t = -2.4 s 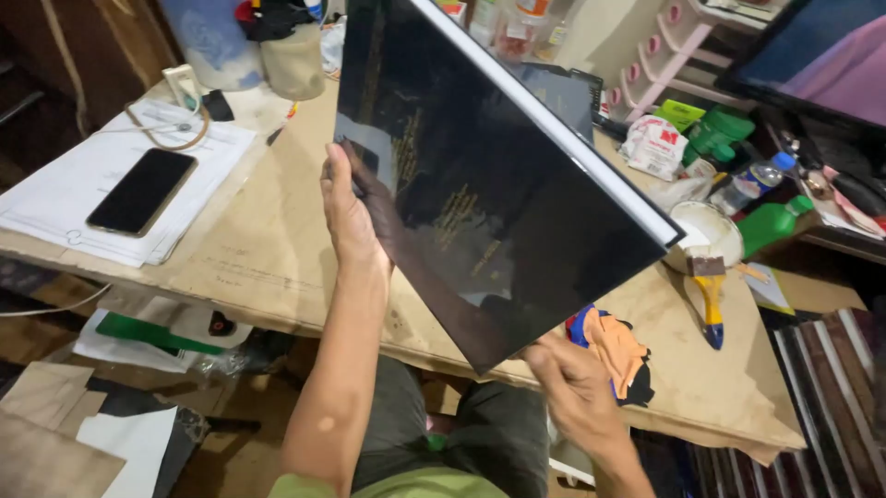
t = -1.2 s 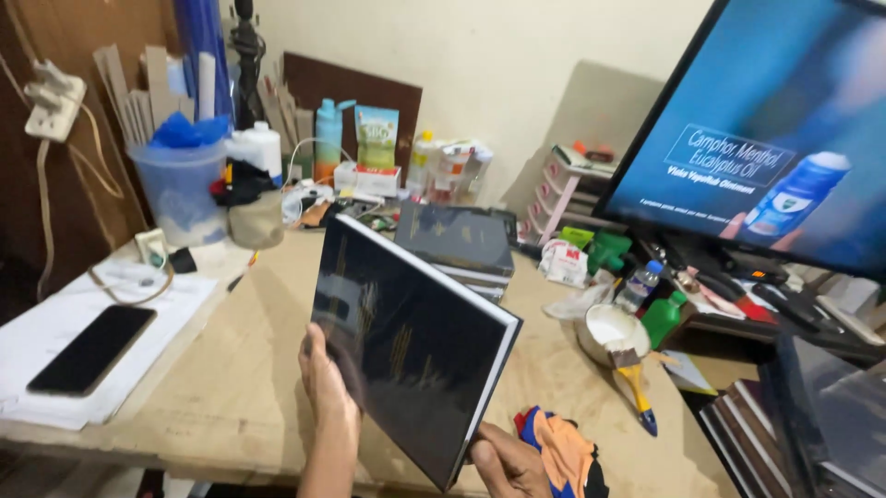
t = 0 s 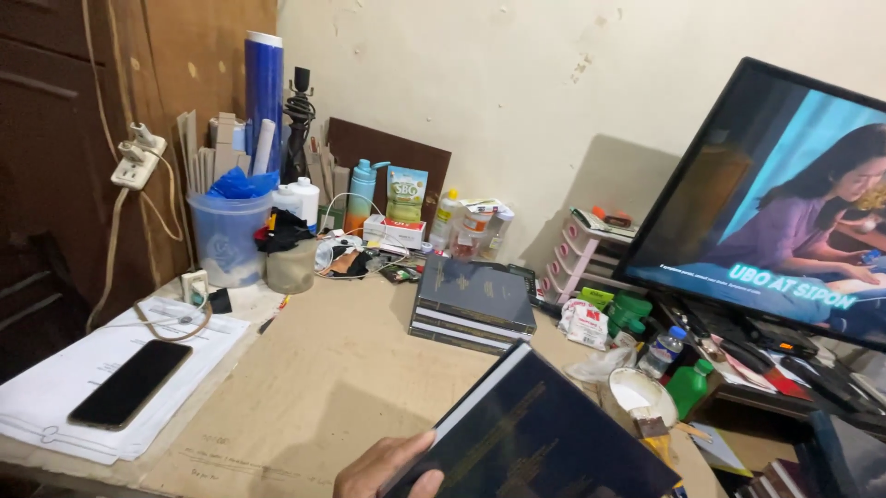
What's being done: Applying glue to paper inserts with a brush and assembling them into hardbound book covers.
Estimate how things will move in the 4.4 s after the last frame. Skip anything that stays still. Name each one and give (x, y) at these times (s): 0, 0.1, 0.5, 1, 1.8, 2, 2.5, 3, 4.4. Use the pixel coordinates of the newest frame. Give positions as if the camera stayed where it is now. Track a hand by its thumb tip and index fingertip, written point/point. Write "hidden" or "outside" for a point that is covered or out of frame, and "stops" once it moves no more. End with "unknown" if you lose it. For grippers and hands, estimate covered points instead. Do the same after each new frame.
dark blue hardbound book with gold lettering: (533, 443) (531, 450) (501, 468) outside outside outside (460, 497) (465, 492) (470, 465)
left hand: (442, 471)/(436, 435) (445, 463)/(438, 415) (409, 448)/(405, 412) (411, 451)/(385, 393) (410, 462)/(405, 439) (411, 465)/(407, 447) (508, 396)/(507, 378) (517, 413)/(516, 402) outside

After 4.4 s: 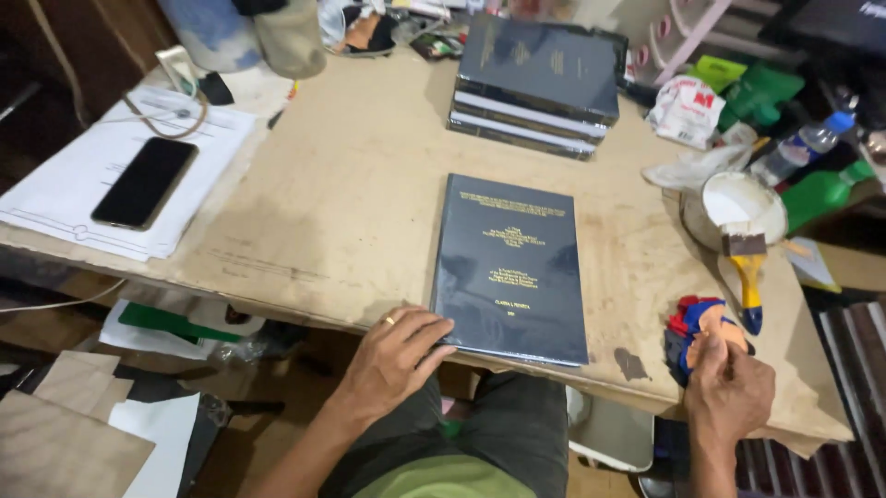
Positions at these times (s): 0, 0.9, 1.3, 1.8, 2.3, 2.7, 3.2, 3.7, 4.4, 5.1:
dark blue hardbound book with gold lettering: (509, 270) (484, 270) (425, 257) (422, 259) (427, 259) (434, 261) (425, 257) stops
yellow-handled glue brush: (748, 274) (748, 274) (748, 274) (748, 274) (748, 274) (748, 274) (748, 274) (752, 268) (782, 266) (777, 181)
left hand: (454, 349)/(451, 323) (413, 334)/(402, 315) (380, 322)/(372, 338) (391, 301)/(390, 298) (435, 290)/(443, 238) (436, 291)/(444, 238) (428, 299)/(438, 239) (424, 322)/(440, 240) (430, 326)/(449, 242) (420, 332)/(440, 248)
right hand: (718, 335)/(708, 366) (719, 338)/(710, 368) (718, 335)/(708, 352) (692, 302)/(699, 343) (570, 306)/(579, 276) (574, 313)/(583, 278) (705, 285)/(699, 274) (753, 263)/(744, 261) (787, 273)/(776, 267) (752, 183)/(773, 200)

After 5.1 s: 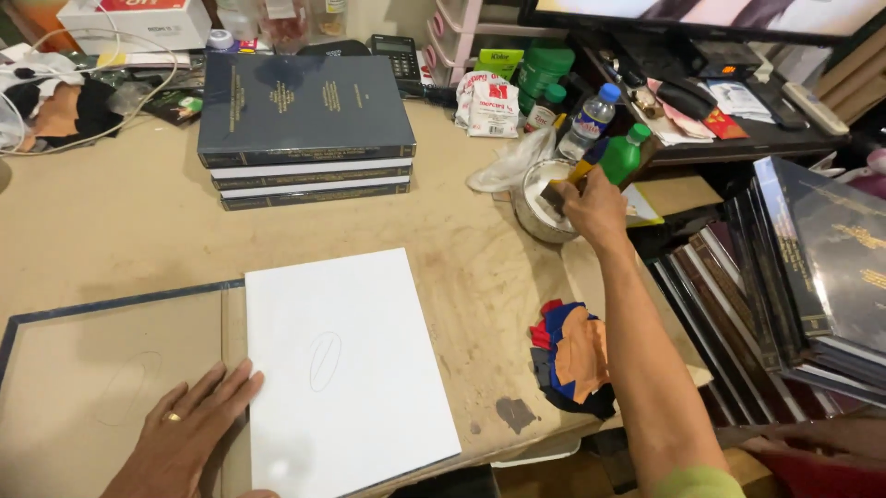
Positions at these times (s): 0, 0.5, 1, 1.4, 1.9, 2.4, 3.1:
yellow-handled glue brush: (579, 174) (630, 181) (620, 195) (594, 209) (269, 407) outside (413, 278)
left hand: (270, 495)/(259, 377) outside/(254, 381) outside/(304, 488) outside/(352, 491) outside (359, 488)/(362, 479) outside/(346, 486)
right hand: (560, 180)/(582, 191) (622, 176)/(622, 175) (644, 186)/(626, 199) (615, 212)/(603, 206) (310, 395)/(319, 415) outside/(276, 487) (410, 281)/(416, 264)

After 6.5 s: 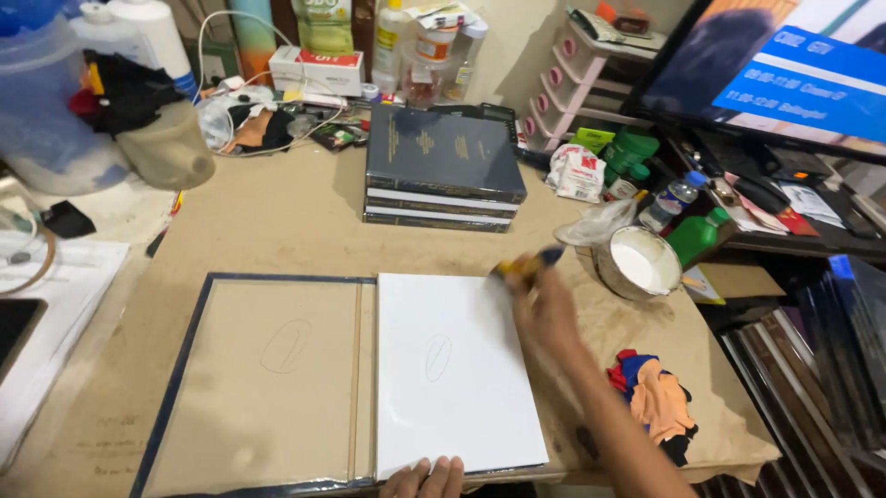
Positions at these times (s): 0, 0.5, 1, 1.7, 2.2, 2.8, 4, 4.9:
yellow-handled glue brush: (523, 267) (440, 300) (428, 324) (412, 476) (488, 376) (489, 346) (501, 339) (558, 424)
left hand: (466, 485)/(457, 461) (465, 494)/(460, 461) (323, 364)/(357, 346) (391, 321)/(396, 321) (382, 325)/(399, 326) (390, 328)/(398, 322) (413, 341)/(404, 327) (406, 354)/(404, 329)
right hand: (516, 282)/(510, 274) (444, 322)/(441, 306) (425, 348)/(419, 336) (401, 475)/(394, 468) (473, 404)/(461, 384) (475, 355)/(467, 363) (497, 343)/(486, 350) (536, 423)/(538, 449)

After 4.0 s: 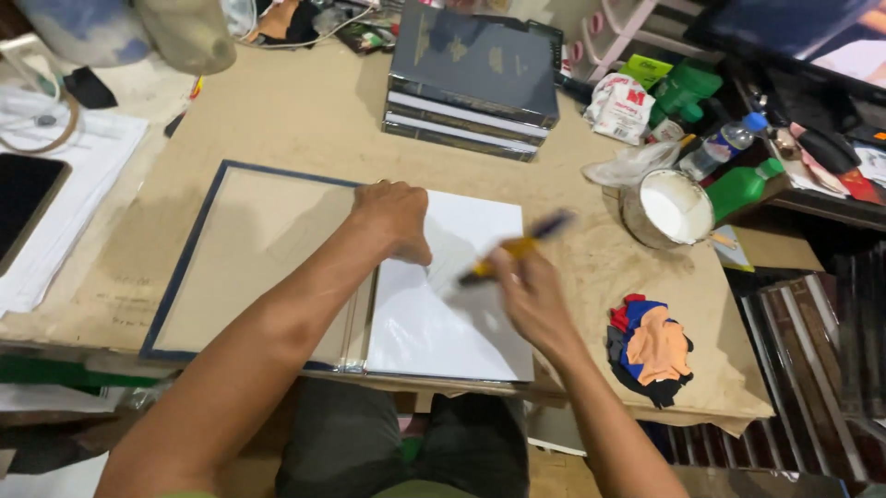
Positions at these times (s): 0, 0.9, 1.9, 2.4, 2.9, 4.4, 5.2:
yellow-handled glue brush: (505, 255) (546, 342) (478, 329) (461, 287) (466, 268) (419, 231) (420, 407)
left hand: (418, 248)/(410, 235) (409, 260)/(410, 237) (410, 395)/(412, 364) (409, 389)/(413, 361) (398, 355)/(409, 362) (404, 399)/(400, 361) (386, 286)/(371, 311)
right hand: (500, 257)/(489, 266) (527, 339)/(525, 365) (494, 335)/(487, 319) (445, 298)/(460, 313) (478, 286)/(490, 300) (434, 257)/(421, 249) (462, 395)/(451, 399)

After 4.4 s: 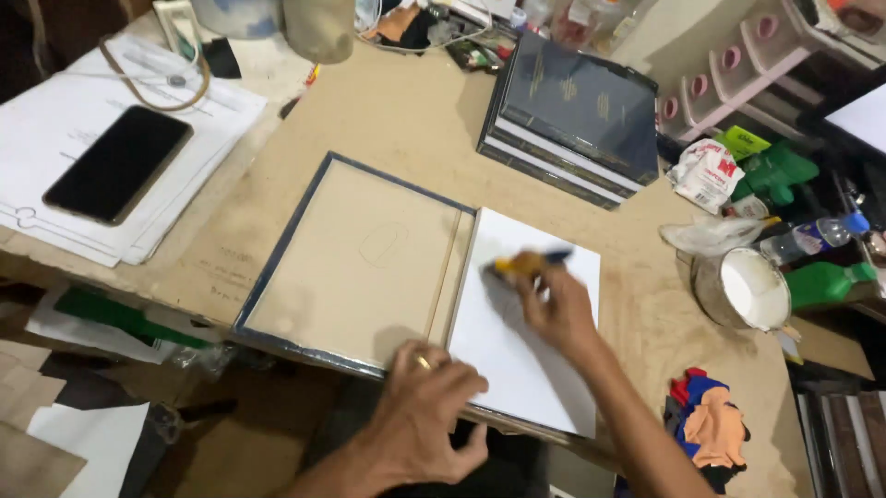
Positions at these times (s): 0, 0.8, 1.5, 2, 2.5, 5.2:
yellow-handled glue brush: (523, 263) (521, 439) (777, 366) stops
left hand: (479, 425)/(481, 386) (468, 306)/(449, 327) (445, 320)/(463, 305) (437, 324)/(461, 309) (436, 321)/(461, 313) (302, 226)/(298, 231)
right hand: (519, 287)/(508, 276) (546, 438)/(529, 437) (711, 345)/(683, 337) (635, 372)/(618, 367) (631, 327)/(591, 345) (613, 343)/(582, 322)

